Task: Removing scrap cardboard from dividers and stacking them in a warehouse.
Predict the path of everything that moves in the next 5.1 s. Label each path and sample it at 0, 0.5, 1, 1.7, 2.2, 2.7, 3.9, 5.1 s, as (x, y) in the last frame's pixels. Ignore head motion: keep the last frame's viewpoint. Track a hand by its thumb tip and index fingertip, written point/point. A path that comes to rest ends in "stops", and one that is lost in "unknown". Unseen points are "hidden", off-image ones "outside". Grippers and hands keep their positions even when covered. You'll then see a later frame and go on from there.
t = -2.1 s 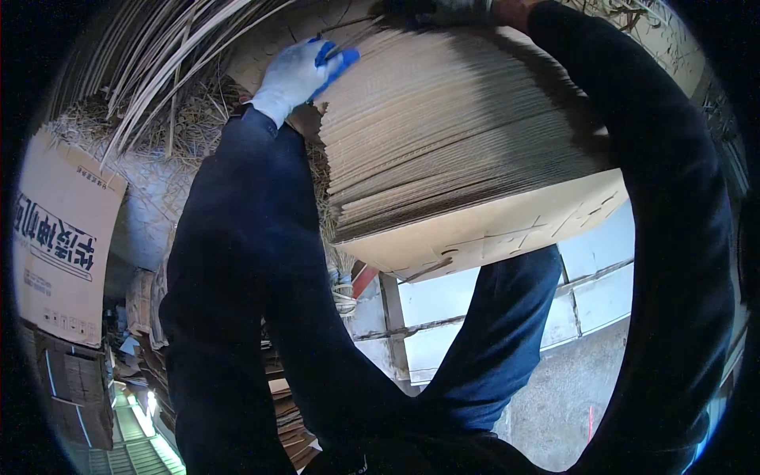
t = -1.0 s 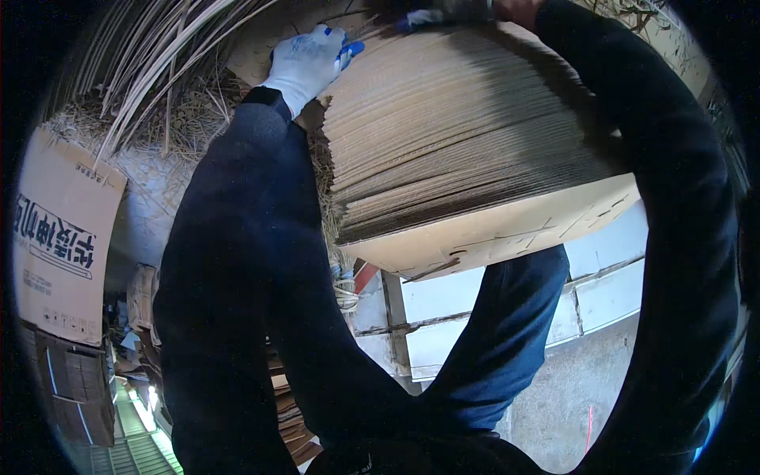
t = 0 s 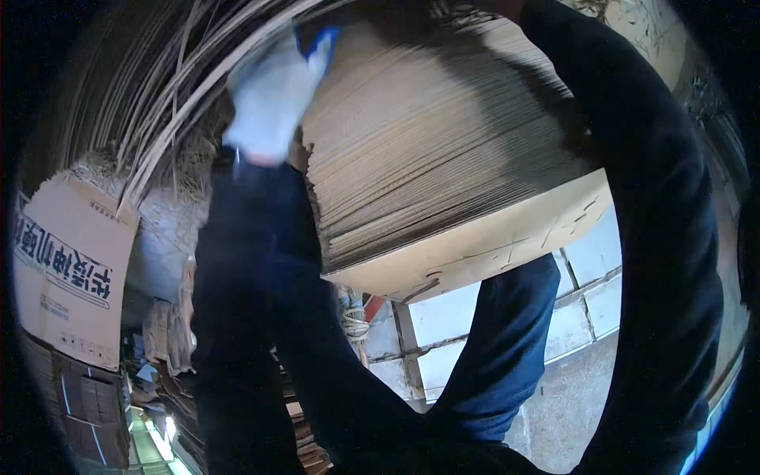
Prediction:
stack of slotted cardboard dividers: (534, 224) (534, 224) (534, 224) (534, 224) (534, 224) (534, 224) (534, 224) (489, 208)
stack of slotted cardboard dividers: (406, 268) (406, 268) (406, 268) (406, 268) (448, 244) (457, 243) (442, 244) (403, 124)
left hand: (322, 38)/(291, 27) (463, 14)/outside outside (512, 256)/(483, 113) (484, 250)/(440, 161) (493, 252)/(449, 160) (479, 251)/(440, 162) (437, 223)/(398, 119)
right hand: (404, 32)/(401, 17) outside (487, 26)/(507, 31) (468, 2)/outside outside outside outside (496, 225)/(476, 198)

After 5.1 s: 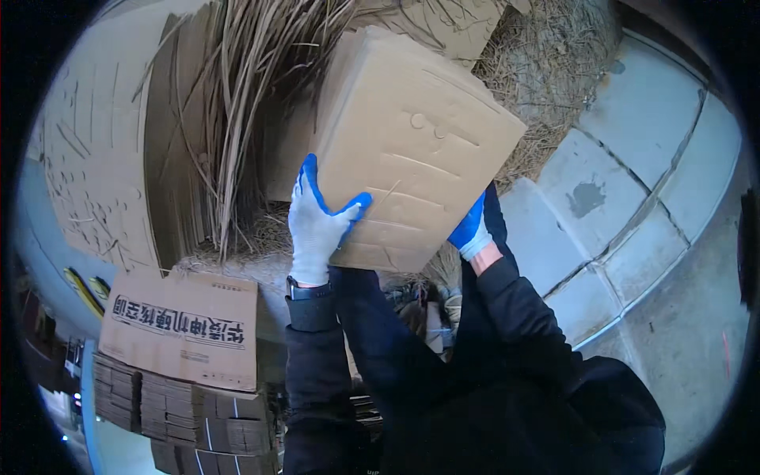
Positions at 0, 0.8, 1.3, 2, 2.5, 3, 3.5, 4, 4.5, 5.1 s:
stack of slotted cardboard dividers: (451, 164) (460, 176) (452, 184) (483, 209) (614, 315) (514, 298) (534, 299) outside outside outside
stack of slotted cardboard dividers: (374, 140) (383, 152) (383, 150) (382, 176) (481, 313) (377, 282) (391, 261) (386, 464) outside outside
left hand: (368, 198)/(313, 160) (380, 178)/(317, 138) (391, 180)/(328, 137) (398, 207)/(368, 179) (446, 342)/(418, 298) (338, 254)/(314, 214) (357, 253)/(346, 232) (407, 459)/(377, 447) outside outside
right hand: (477, 173)/(449, 161) (461, 186)/(451, 176) (464, 182)/(457, 167) (465, 201)/(458, 182) (545, 282)/(543, 253) (506, 204)/(510, 158) (496, 222)/(503, 189) (545, 401)/(566, 370) outside outside

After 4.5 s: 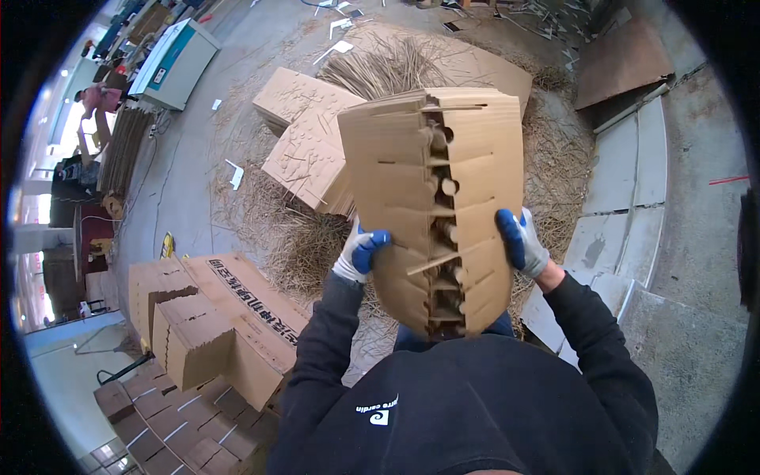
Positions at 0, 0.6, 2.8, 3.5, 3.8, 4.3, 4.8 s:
stack of slotted cardboard dividers: (484, 202) (457, 212) (541, 226) (523, 201) (458, 211) (370, 291) (350, 285)
stack of slotted cardboard dividers: (392, 208) (359, 226) (429, 212) (450, 169) hidden hidden hidden
left hand: (382, 232)/(387, 206) (359, 244)/(360, 229) (427, 210)/(419, 211) (477, 198)/(467, 192) (417, 211)/(414, 204) (261, 307)/(277, 304) (295, 312)/(286, 307)
right hand: (498, 206)/(483, 195) (467, 224)/(456, 200) (549, 225)/(548, 223) (524, 216)/(524, 209) (464, 240)/(463, 226) (381, 309)/(378, 291) (378, 304)/(375, 278)

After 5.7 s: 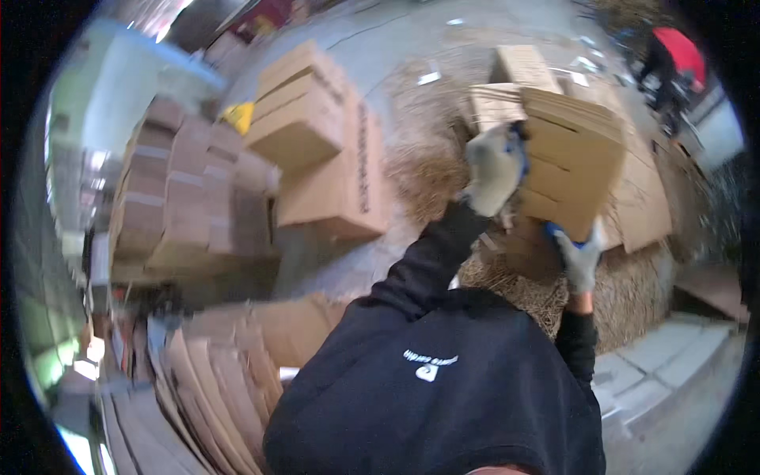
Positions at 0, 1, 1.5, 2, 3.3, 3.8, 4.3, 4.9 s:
stack of slotted cardboard dividers: (563, 172) (541, 197) (540, 201) (586, 205) (556, 193) (558, 186) (559, 190) (564, 196)
left hand: (510, 132)/(510, 132) (468, 140)/(491, 135) (443, 113)/(472, 126) (489, 185)/(487, 172) (504, 141)/(498, 123) (523, 121)/(520, 108) (517, 128)/(513, 113) (523, 137)/(526, 126)
right hand: (554, 228)/(575, 205) (542, 240)/(549, 221) (535, 255)/(549, 232) (577, 241)/(577, 226) (554, 223)/(557, 207) (550, 229)/(565, 208) (548, 233)/(567, 213) (556, 236)/(567, 218)

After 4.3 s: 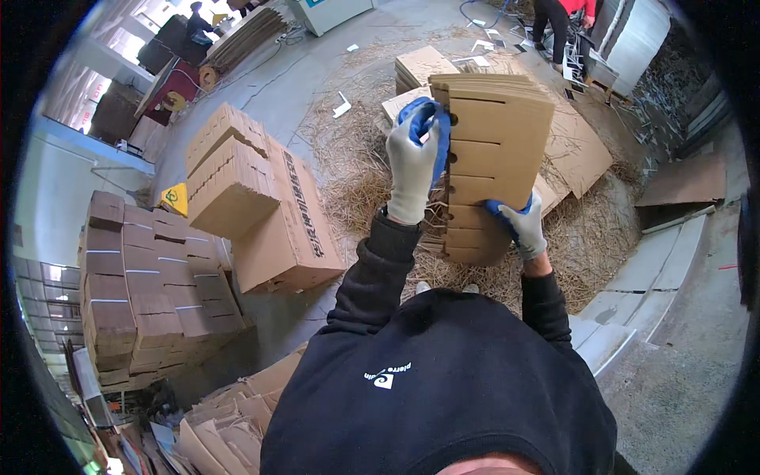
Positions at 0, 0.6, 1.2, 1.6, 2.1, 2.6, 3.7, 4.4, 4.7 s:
stack of slotted cardboard dividers: (492, 162) (498, 165) (520, 165) (507, 161) (491, 166) (521, 170) (508, 174) (524, 178) (519, 179)
left hand: (435, 118)/(428, 106) (443, 123)/(442, 113) (469, 202)/(460, 172) (463, 184)/(463, 179) (436, 177)/(435, 181) (442, 191)/(441, 181) (457, 210)/(453, 193) (419, 187)/(413, 175) (467, 235)/(454, 207)
right hand: (496, 203)/(507, 180) (504, 203)/(509, 184) (520, 190)/(518, 180) (512, 198)/(509, 181) (501, 202)/(504, 187) (522, 185)/(520, 177) (513, 196)/(510, 184) (528, 190)/(525, 181) (521, 193)/(518, 183)

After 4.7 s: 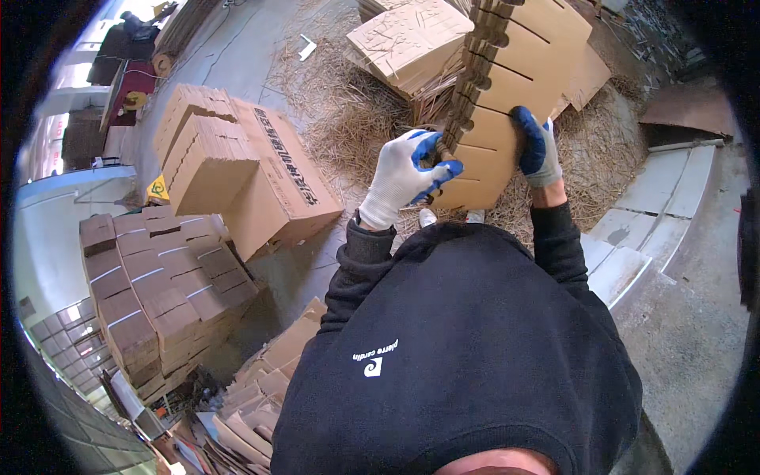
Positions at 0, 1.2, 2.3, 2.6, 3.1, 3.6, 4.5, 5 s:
stack of slotted cardboard dividers: (513, 95) (492, 103) (505, 89) (535, 86) (527, 98) (534, 97) (518, 80) (548, 86)
left hand: (459, 167)/(439, 135) (442, 170)/(436, 154) (426, 173)/(432, 154) (374, 154)/(363, 126) (439, 171)/(435, 159) (382, 154)/(415, 131) (419, 151)/(408, 156) (435, 135)/(427, 153)
right hand: (517, 111)/(512, 99) (507, 110)/(496, 99) (518, 116)/(504, 100) (548, 93)/(539, 85) (541, 97)/(529, 85) (552, 98)/(536, 84) (515, 111)/(529, 96) (566, 94)/(561, 79)

